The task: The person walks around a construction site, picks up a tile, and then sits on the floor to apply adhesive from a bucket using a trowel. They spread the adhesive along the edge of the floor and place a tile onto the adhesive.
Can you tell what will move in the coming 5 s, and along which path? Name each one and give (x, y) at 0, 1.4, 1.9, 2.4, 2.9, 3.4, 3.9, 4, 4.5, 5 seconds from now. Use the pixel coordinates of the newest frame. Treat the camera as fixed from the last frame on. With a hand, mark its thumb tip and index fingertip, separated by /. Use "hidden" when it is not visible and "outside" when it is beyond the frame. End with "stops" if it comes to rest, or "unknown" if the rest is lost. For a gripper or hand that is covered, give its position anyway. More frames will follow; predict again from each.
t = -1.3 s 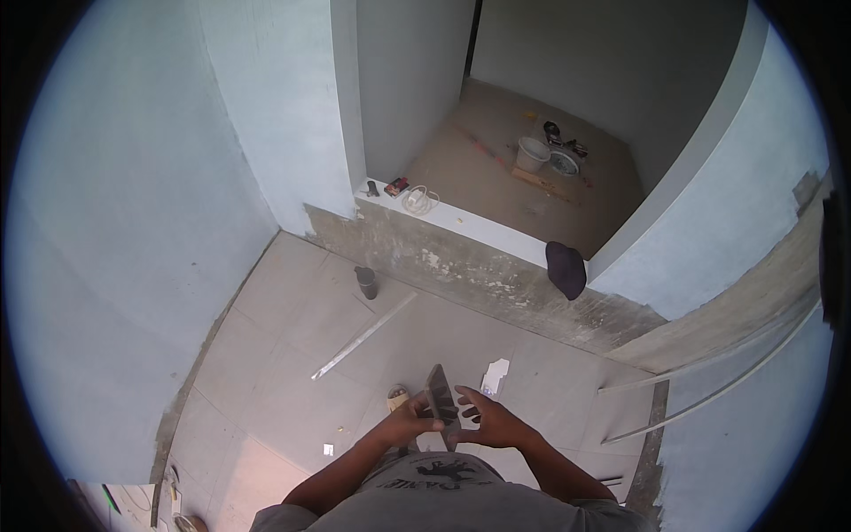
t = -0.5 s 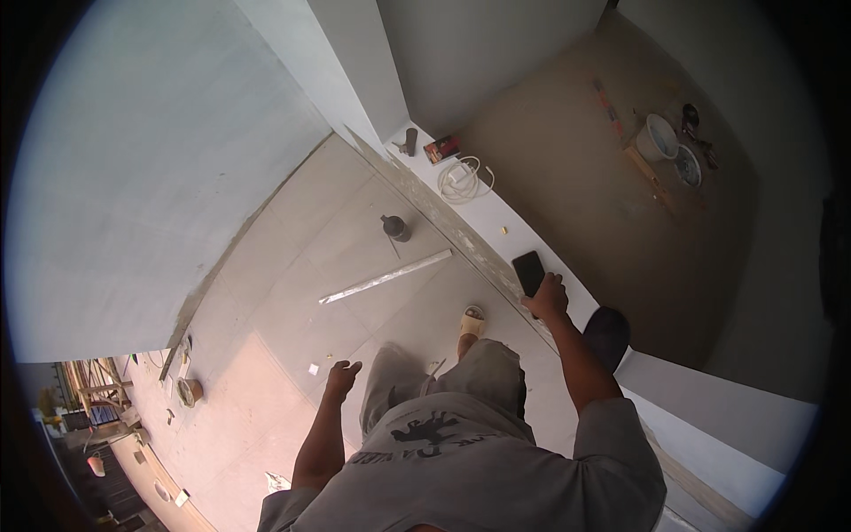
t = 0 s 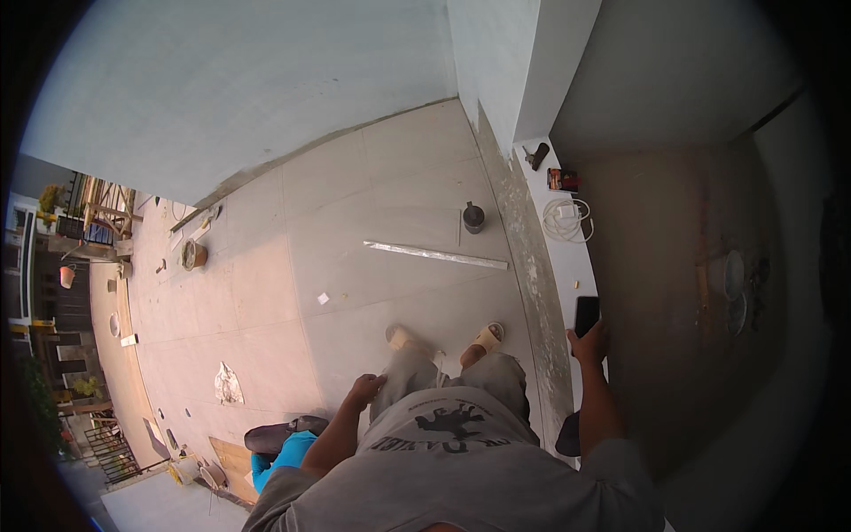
left hand: (384, 377)/(379, 382) (134, 195)/(159, 172) (152, 326)/(154, 301) (160, 323)/(171, 324) (171, 355)/(178, 362) (149, 365)/(154, 369) (169, 372)/(173, 376) (172, 368)/(176, 372) (157, 367)/(159, 369) (144, 359)/(144, 361)
right hand: (572, 334)/(603, 319) (302, 213)/(311, 210) (243, 244)/(250, 240) (223, 260)/(229, 256) (188, 309)/(192, 305) (168, 311)/(175, 312) (177, 307)/(180, 306) (168, 308)/(172, 308) (148, 319)/(148, 318) (149, 316)/(151, 315)

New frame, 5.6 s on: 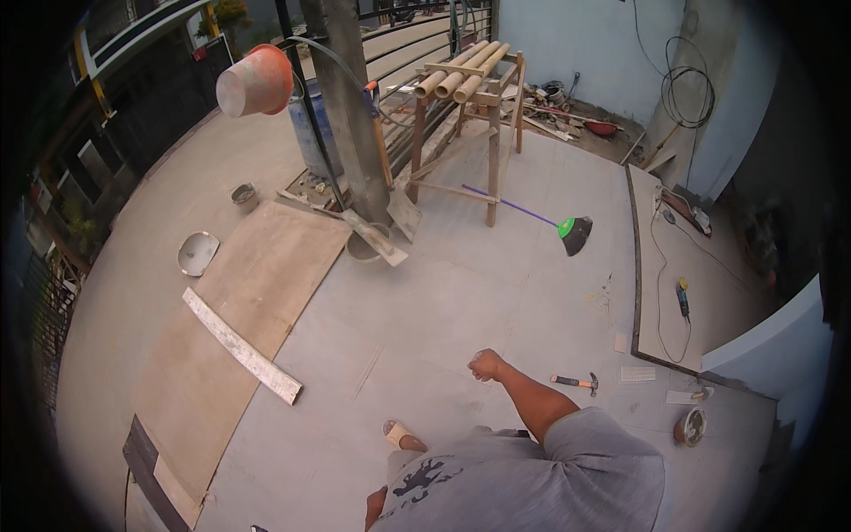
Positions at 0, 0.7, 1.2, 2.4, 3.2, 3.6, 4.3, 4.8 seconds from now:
left hand: (392, 490)/(387, 489) (344, 414)/(342, 415) (394, 333)/(393, 334) (556, 204)/(545, 214) (555, 143)/(545, 146) (547, 158)/(544, 163) (545, 127)/(545, 131) (517, 67)/(511, 69)
right hand: (466, 372)/(469, 376) (491, 406)/(490, 409) (520, 326)/(521, 332) (622, 284)/(620, 288) (621, 186)/(621, 189) (609, 166)/(608, 166) (588, 118)/(589, 120) (577, 107)/(577, 109)

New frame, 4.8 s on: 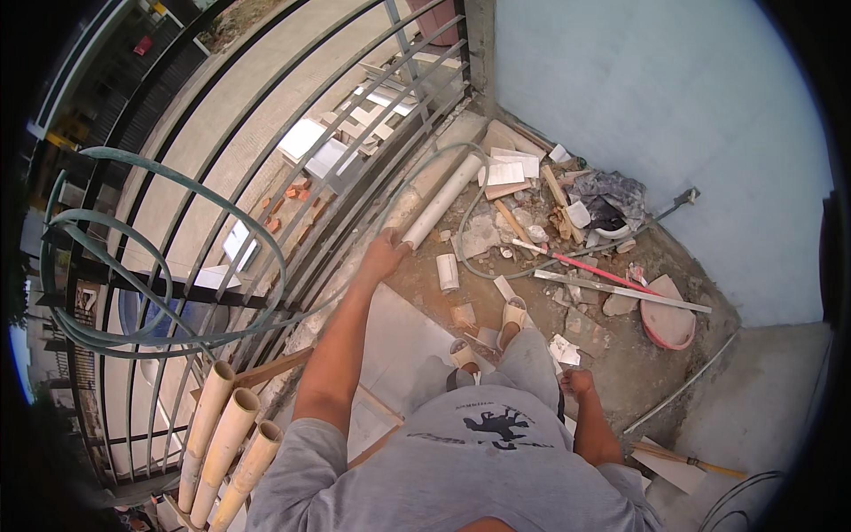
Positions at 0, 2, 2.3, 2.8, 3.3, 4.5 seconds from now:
white rectangular tile piece: (507, 189) (518, 199) (493, 173) (405, 388) (419, 488) outside
right hand: (564, 373)/(562, 376) (523, 218)/(522, 221) (512, 189)/(514, 188) (440, 364)/(425, 366) (396, 454)/(387, 452) outside

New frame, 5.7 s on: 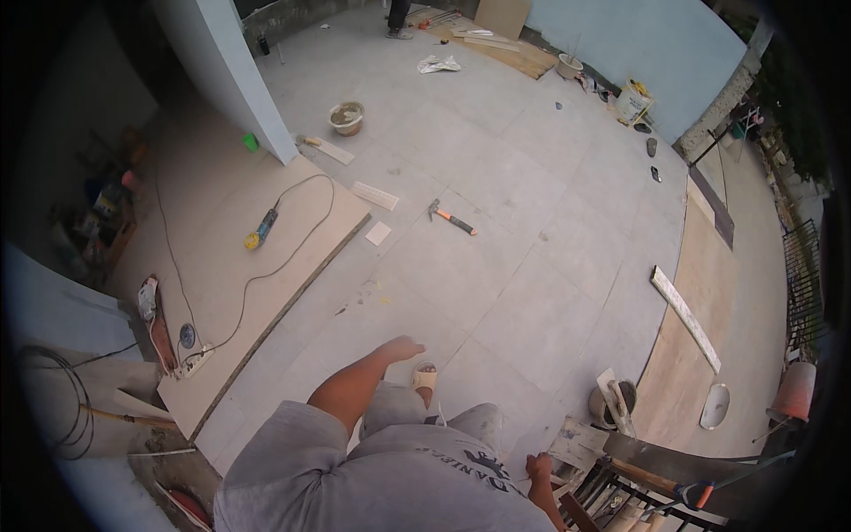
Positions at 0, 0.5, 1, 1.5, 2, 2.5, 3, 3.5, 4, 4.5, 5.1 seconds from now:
white rectangular tile piece: (532, 450) (574, 354) (597, 270) (585, 206) (524, 112) (489, 86) (465, 73) (427, 83) (371, 99) (377, 112) (380, 116)
left hand: (425, 351)/(411, 354) (464, 303)/(450, 317) (487, 249)/(480, 257) (454, 203)/(451, 213) (452, 171)/(450, 179) (466, 113)/(465, 125) (453, 100)/(457, 114) (452, 85)/(458, 94) (419, 123)/(422, 131) (373, 172)/(363, 183) (364, 167)/(352, 180)
right hand: (527, 455)/(535, 460) (575, 367)/(580, 371) (607, 296)/(610, 299) (601, 225)/(605, 228) (537, 126)/(540, 126) (507, 93)/(509, 93) (486, 80)/(489, 80) (446, 90)/(449, 90) (388, 105)/(391, 104) (384, 113)/(386, 115) (383, 118)/(390, 114)

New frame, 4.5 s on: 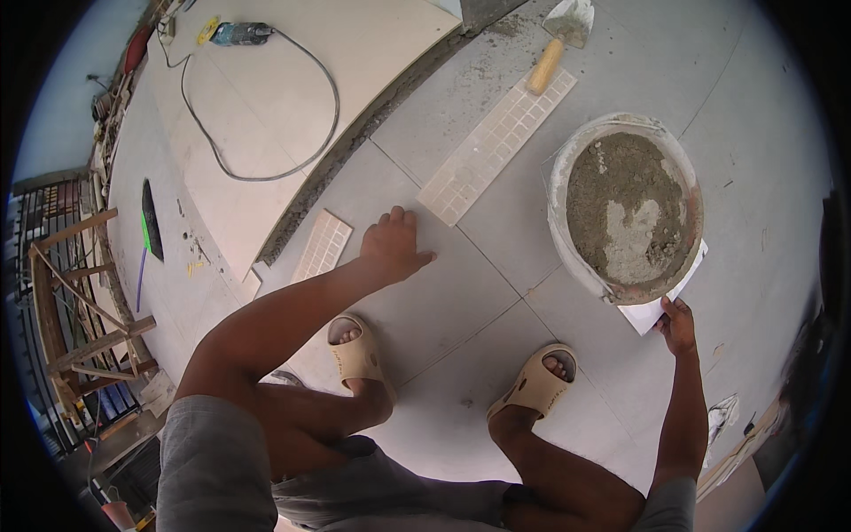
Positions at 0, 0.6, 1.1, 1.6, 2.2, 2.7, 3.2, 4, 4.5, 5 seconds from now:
white rectangular tile piece: (654, 306) (645, 299) (645, 290) stops
long beige tile strip: (496, 146) (501, 141) (492, 171) (451, 195) (452, 200) (463, 178) (519, 160) (511, 180) stops
wooden-handled trowel: (558, 43) (558, 43) (558, 43) (558, 43) (566, 38) (725, 54) (691, 229) (642, 201) (628, 197) (664, 191)
left hand: (430, 257)/(406, 222) (469, 222)/(433, 184) (460, 250)/(424, 213) (397, 268)/(369, 229) (392, 284)/(362, 237) (399, 248)/(364, 200) (479, 214)/(446, 173) (468, 216)/(438, 176) (467, 211)/(438, 171) (464, 209)/(437, 170)
right hand: (665, 296)/(661, 300) (659, 284)/(663, 304) (697, 235)/(698, 264) (652, 72)/(664, 84) (540, 60)/(548, 61) (738, 71)/(723, 65) (718, 281)/(724, 263) (671, 241)/(676, 227) (655, 241)/(662, 220) (684, 244)/(691, 218)

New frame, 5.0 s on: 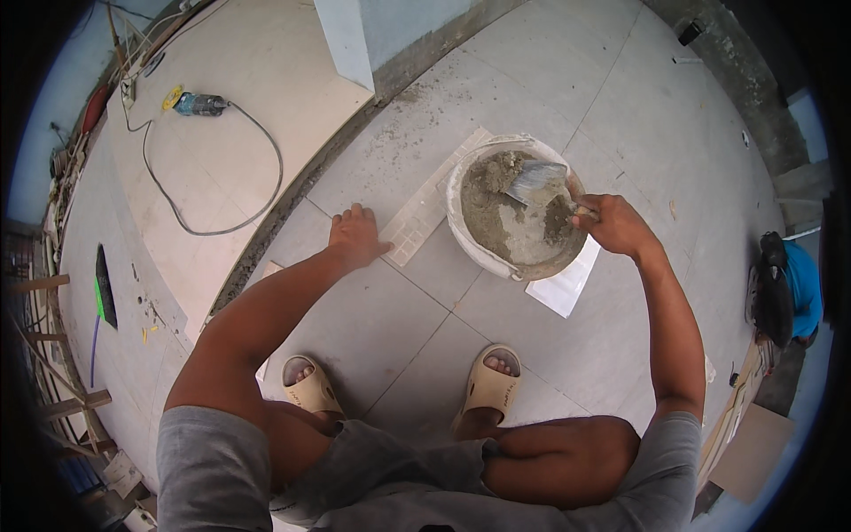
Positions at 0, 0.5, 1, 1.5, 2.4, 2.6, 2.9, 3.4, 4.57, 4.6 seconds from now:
wooden-handled trowel: (548, 189) (536, 186) (524, 193) (536, 195) (429, 128) (409, 121) (397, 117) (378, 95) (337, 169) (335, 168)
left hand: (389, 248)/(362, 220) (383, 248)/(357, 221) (391, 248)/(368, 219) (384, 252)/(363, 224) (417, 483)/(418, 460) (391, 472)/(390, 438) (375, 485)/(381, 446) (364, 505)/(371, 463) (340, 419)/(330, 372) (340, 418)/(331, 372)
right hand: (574, 221)/(578, 202) (555, 216)/(559, 208) (553, 218)/(555, 201) (558, 230)/(558, 209) (477, 170)/(474, 148) (451, 148)/(441, 129) (443, 129)/(439, 119) (410, 99)/(413, 88) (332, 195)/(343, 193) (329, 194)/(340, 191)

